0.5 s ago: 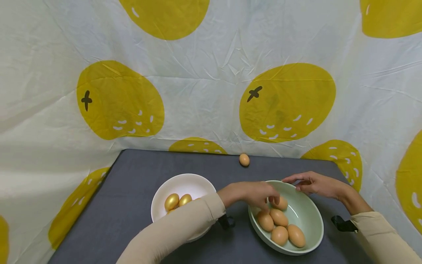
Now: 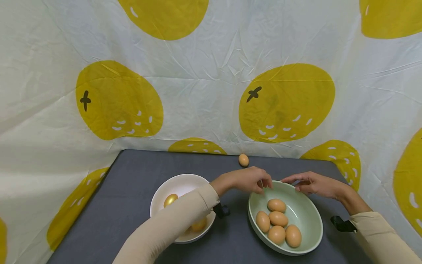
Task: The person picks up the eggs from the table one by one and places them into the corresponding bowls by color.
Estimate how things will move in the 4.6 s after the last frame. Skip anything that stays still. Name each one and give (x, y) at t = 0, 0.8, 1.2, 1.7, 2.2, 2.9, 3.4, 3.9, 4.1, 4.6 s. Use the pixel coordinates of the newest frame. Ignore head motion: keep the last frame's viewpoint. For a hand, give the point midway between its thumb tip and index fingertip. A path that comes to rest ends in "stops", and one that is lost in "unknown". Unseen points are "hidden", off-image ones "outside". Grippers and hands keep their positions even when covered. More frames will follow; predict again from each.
brown egg: (243, 160) (245, 161) (245, 161) (244, 161) (244, 161) (237, 171) (237, 173) (240, 170) (241, 170) (243, 168)
left hand: (272, 191) (259, 169) (254, 166) (249, 163) (248, 164) (244, 171) (240, 175) (244, 171) (246, 171) (248, 170)

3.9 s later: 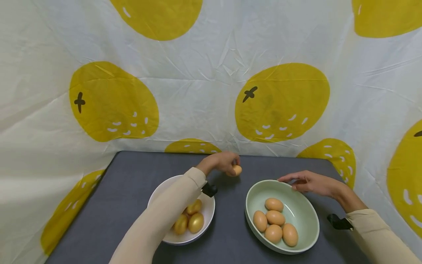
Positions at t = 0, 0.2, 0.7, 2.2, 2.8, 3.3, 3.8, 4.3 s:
brown egg: (236, 170) (238, 170) (239, 169) (263, 190) (269, 202) (269, 209) (268, 211) (268, 213)
left hand: (241, 171) (242, 172) (245, 171) (269, 192) (275, 205) (274, 211) (273, 213) (274, 216)

